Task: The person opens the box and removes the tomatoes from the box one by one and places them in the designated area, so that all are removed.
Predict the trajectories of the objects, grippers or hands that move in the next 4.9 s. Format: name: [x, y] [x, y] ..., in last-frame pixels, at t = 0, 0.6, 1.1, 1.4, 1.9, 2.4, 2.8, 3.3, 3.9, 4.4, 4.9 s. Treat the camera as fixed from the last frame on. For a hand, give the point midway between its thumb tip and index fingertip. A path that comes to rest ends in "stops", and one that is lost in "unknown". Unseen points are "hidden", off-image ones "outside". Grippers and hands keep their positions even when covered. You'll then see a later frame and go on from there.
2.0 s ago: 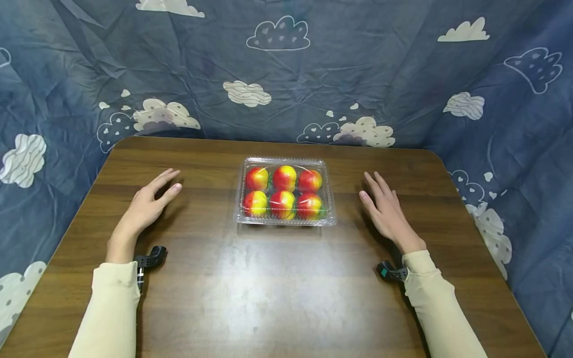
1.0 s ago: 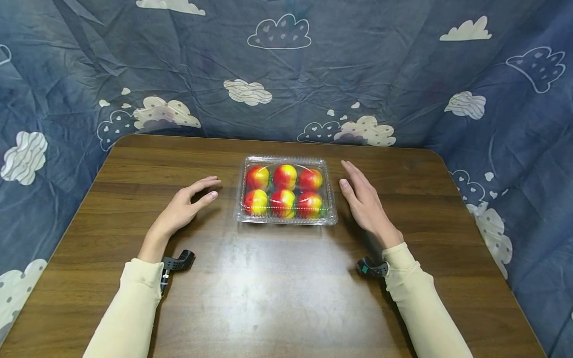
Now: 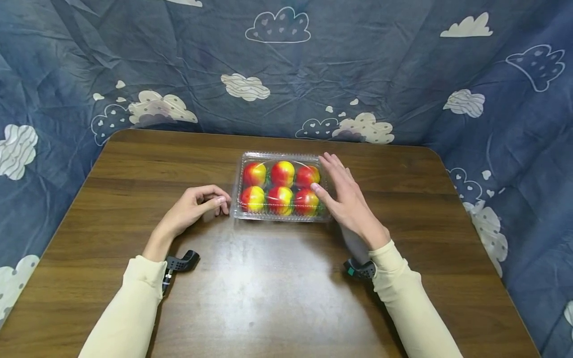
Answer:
left hand: [236, 200] [236, 212] [239, 219] [240, 218] stops
right hand: [324, 172] [293, 189] [288, 193] [288, 194] [287, 196] [286, 199] stops

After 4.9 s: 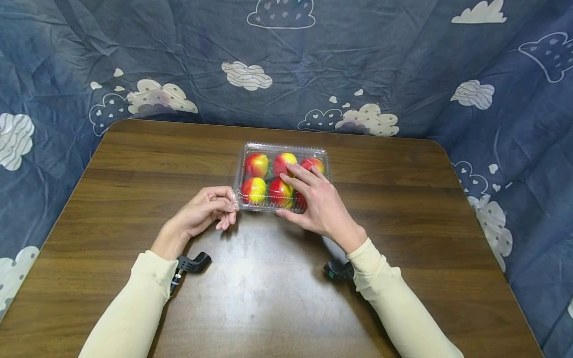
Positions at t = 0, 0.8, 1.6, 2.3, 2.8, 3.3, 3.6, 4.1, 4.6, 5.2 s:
left hand: [242, 208] [241, 209] [241, 208] [241, 208] [240, 210] [238, 217] stops
right hand: [288, 195] [291, 193] [298, 180] [319, 153] [336, 140] [342, 130] [344, 124] [347, 123] [343, 133] [340, 142]

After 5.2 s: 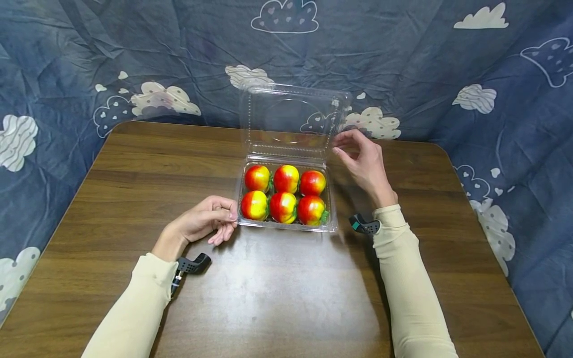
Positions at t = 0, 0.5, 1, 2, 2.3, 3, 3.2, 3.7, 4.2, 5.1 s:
left hand: [241, 222] [240, 225] [241, 226] [245, 224] [246, 223] [246, 219] [246, 215] [248, 206] [248, 197] [251, 193]
right hand: [342, 145] [340, 148] [337, 150] [334, 157] [335, 158] [337, 158] [338, 158] [346, 160] [344, 172] [334, 190]

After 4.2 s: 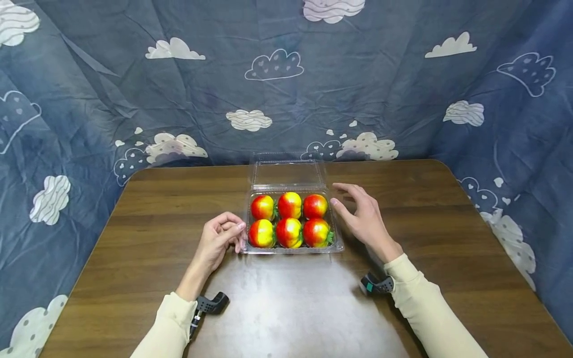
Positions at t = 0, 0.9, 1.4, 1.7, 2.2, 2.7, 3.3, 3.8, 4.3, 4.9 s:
red and yellow tomato: [317, 233] [317, 233] [317, 233] [317, 233] [316, 233] [315, 232] [316, 223] [325, 213] [337, 204] [353, 197]
right hand: [340, 194] [332, 213] [325, 222] [321, 228] [320, 230] [321, 228] [323, 220] [335, 208] [344, 198] [360, 190]

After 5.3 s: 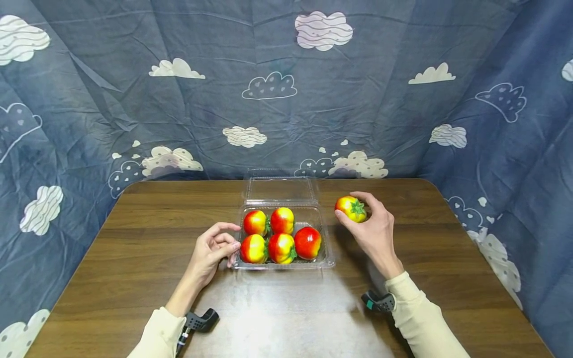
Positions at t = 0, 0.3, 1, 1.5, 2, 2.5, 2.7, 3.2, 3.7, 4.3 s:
right hand: [351, 202] [352, 199] [351, 199] [352, 200] [350, 197] [346, 194] [343, 196] [329, 210] [317, 222] [311, 233]

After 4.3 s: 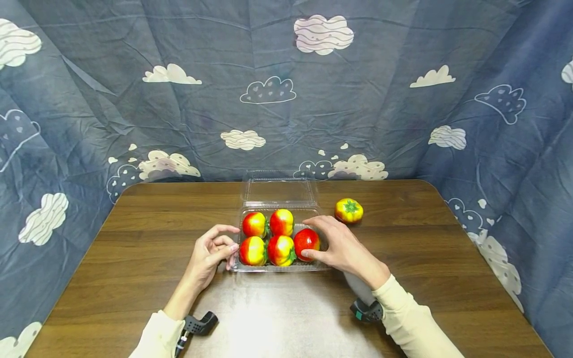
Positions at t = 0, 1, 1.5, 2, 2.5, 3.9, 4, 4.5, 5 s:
red and yellow tomato: [307, 245] [308, 244] [309, 237] [313, 226] [316, 221] [325, 217] [325, 216] [328, 215] [331, 213]
right hand: [311, 237] [311, 242] [314, 233] [320, 223] [323, 219] [326, 213] [326, 213] [330, 211] [331, 207]

